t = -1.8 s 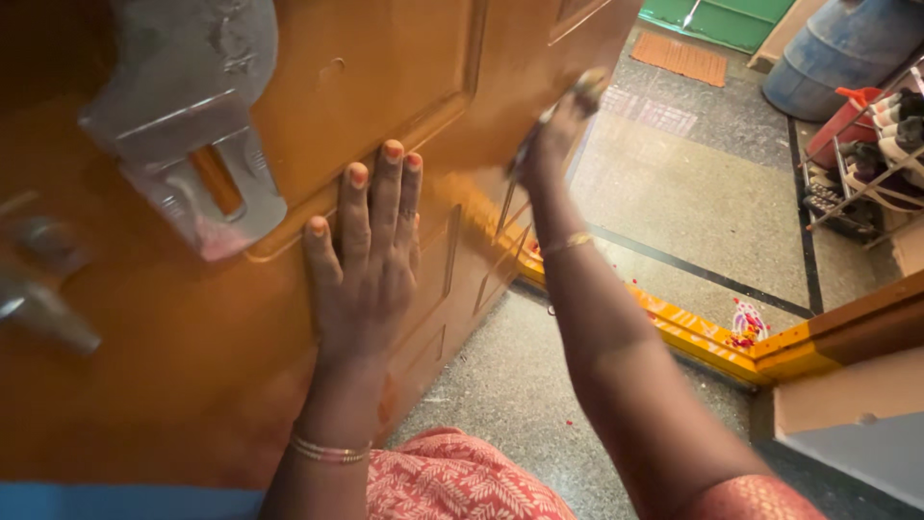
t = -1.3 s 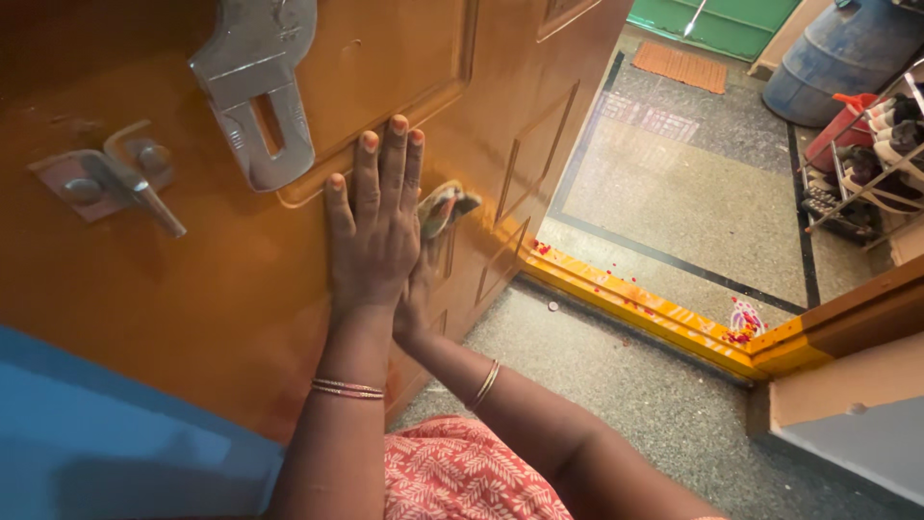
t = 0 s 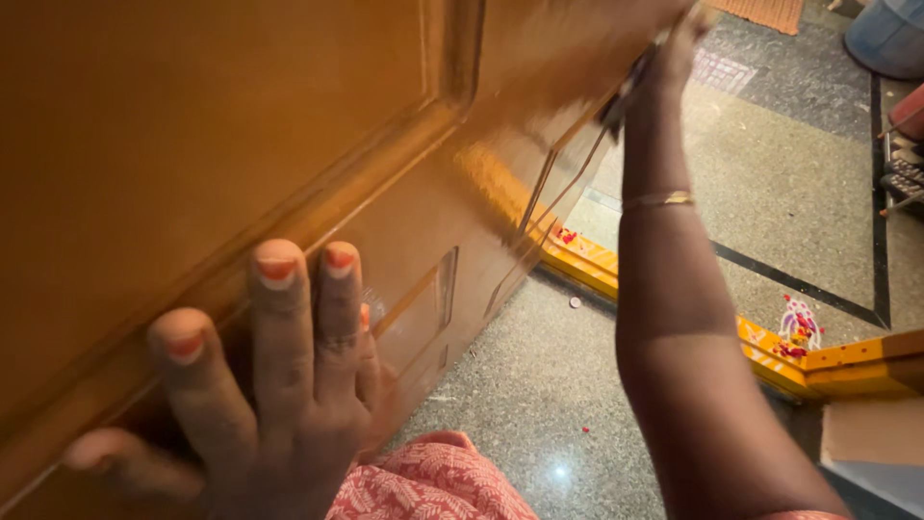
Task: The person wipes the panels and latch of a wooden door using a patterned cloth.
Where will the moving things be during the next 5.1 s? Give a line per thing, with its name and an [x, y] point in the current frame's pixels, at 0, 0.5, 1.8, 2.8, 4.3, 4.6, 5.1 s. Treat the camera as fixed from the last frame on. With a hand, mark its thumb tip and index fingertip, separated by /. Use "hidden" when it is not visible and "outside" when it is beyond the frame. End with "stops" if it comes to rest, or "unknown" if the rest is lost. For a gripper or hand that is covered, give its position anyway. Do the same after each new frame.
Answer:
striped multicolored cloth: [653, 65] hidden [585, 107] [471, 232] outside outside outside
left hand: [341, 350]/[328, 271] [347, 333]/[341, 254] [373, 265]/[356, 202] [376, 241]/[347, 190] [457, 508]/[422, 429] outside outside
right hand: [696, 17]/[661, 23] outside [559, 120]/[594, 94] [450, 248]/[483, 218] [559, 504]/[508, 435] outside/[515, 487] outside

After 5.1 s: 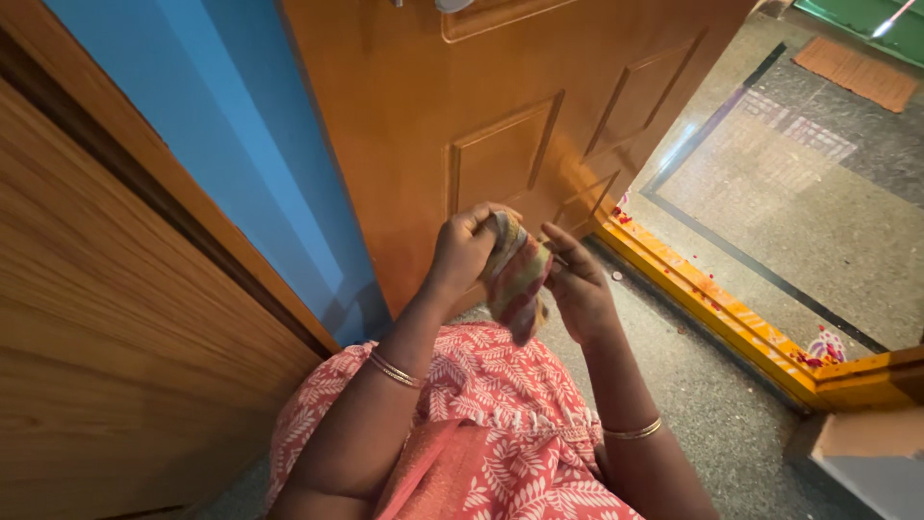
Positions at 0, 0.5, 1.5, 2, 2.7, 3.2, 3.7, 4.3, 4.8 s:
striped multicolored cloth: [515, 274] [501, 276] [528, 272] [532, 277] [523, 278] [531, 284] [542, 272] [565, 246] [571, 277]
left hand: [500, 217]/[516, 218] [496, 218]/[514, 208] [480, 236]/[486, 206] [474, 243]/[476, 225] [475, 227]/[466, 222] [521, 249]/[516, 255] [479, 216]/[485, 223] [563, 266]/[570, 243] [549, 266]/[549, 251]
right hand: [553, 266]/[548, 229] [531, 292]/[534, 272] [574, 278]/[579, 260] [581, 280]/[587, 269] [600, 263]/[591, 254] [551, 278]/[543, 261] [611, 255]/[590, 238] [570, 272]/[574, 238] [582, 266]/[574, 244]

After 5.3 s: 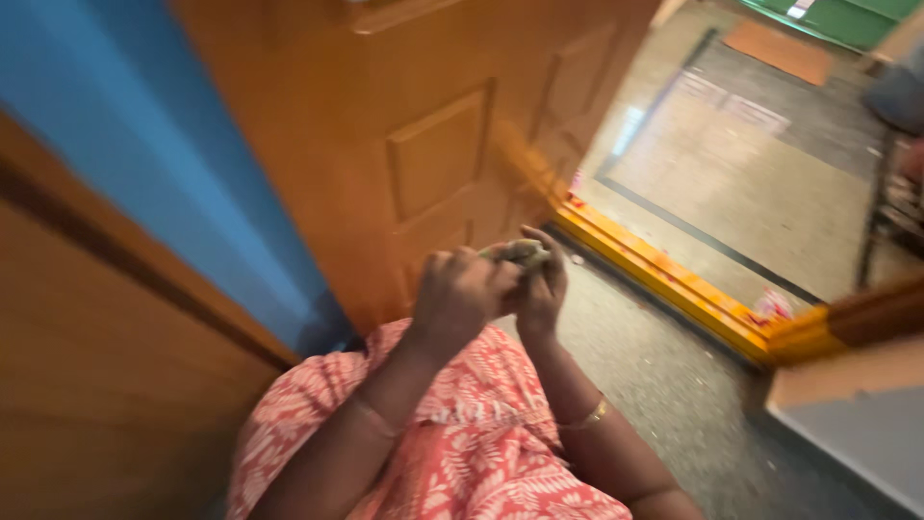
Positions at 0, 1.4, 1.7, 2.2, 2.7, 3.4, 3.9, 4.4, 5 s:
striped multicolored cloth: [520, 266] [297, 105] [322, 178] [392, 54] [323, 108] [311, 113] [389, 124] [351, 184] [439, 30]
left hand: [507, 282]/[500, 279] [346, 131]/[353, 78] [353, 176]/[368, 131] [398, 70]/[406, 12] [384, 97]/[342, 47] [366, 119]/[388, 70] [420, 134]/[454, 103] [382, 188]/[413, 159] [480, 32]/outside
right hand: [528, 255]/[526, 231] [543, 250]/[550, 228] [552, 245]/[552, 228] [550, 239]/[546, 224] [519, 261]/[512, 252] [512, 264]/[507, 256] stops

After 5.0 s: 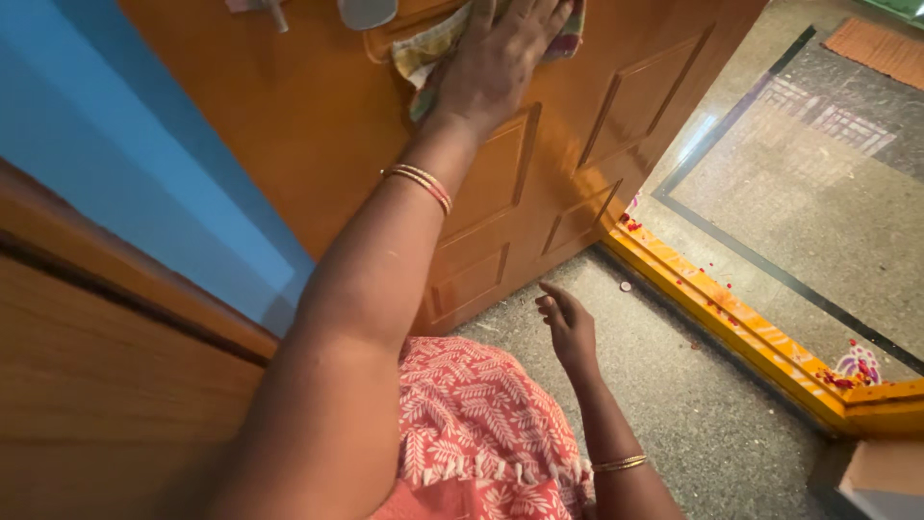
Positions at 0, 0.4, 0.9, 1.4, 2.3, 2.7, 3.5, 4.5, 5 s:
striped multicolored cloth: [479, 46] [505, 132] [461, 163] [466, 165] [372, 216] [459, 167] [476, 218] [511, 182] [425, 250]
left hand: [525, 48]/outside [524, 138]/[556, 107] [484, 173]/[515, 142] [492, 175]/[520, 143] [397, 215]/[418, 183] [479, 169]/[509, 135] [484, 223]/[517, 200] [517, 181]/[546, 145] [429, 252]/[441, 227]

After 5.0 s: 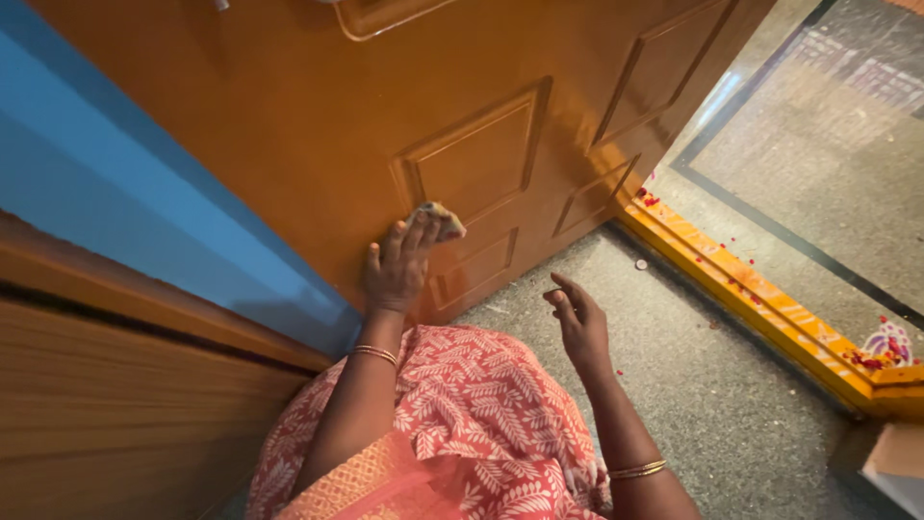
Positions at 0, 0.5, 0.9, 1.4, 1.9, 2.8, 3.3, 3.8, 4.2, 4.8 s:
striped multicolored cloth: [419, 243] [416, 164] [417, 245] [410, 271] [471, 225] [494, 140] [477, 203] [384, 248] [394, 181] [506, 159]
left hand: [423, 244]/[434, 218] [424, 180]/[431, 146] [421, 247]/[440, 225] [416, 274]/[444, 251] [484, 233]/[508, 206] [519, 141]/[532, 96] [501, 202]/[516, 176] [407, 249]/[428, 221] [419, 186]/[440, 149] [525, 162]/[553, 124]

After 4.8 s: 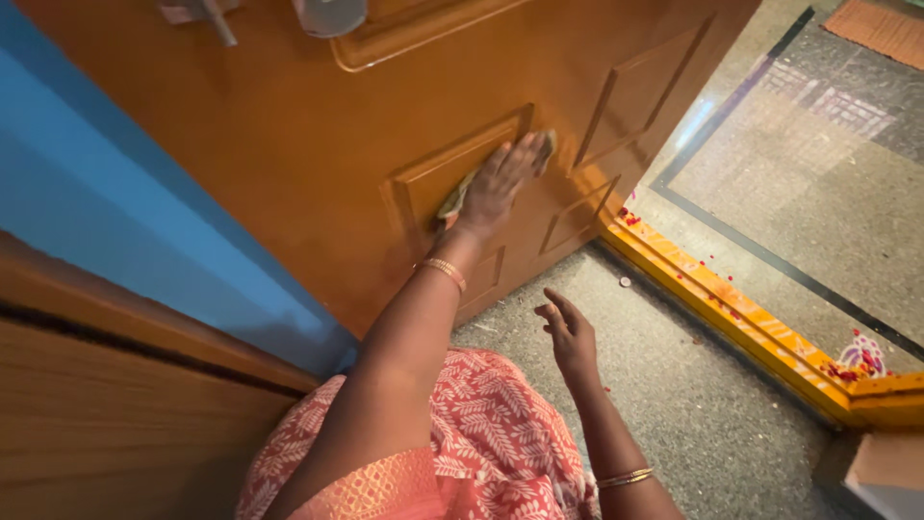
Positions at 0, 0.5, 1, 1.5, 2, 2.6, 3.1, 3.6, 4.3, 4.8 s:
striped multicolored cloth: [495, 176] [428, 257] [448, 132] [515, 147] [441, 260] [354, 262] [437, 150] [513, 113] [458, 70] [494, 61]
left hand: [514, 179]/[541, 144] [436, 258]/[463, 230] [450, 137]/[478, 99] [526, 143]/[561, 112] [449, 269]/[479, 244] [363, 261]/[381, 233] [450, 158]/[490, 126] [522, 118]/[562, 82] [475, 80]/[511, 24] [507, 73]/[551, 13]

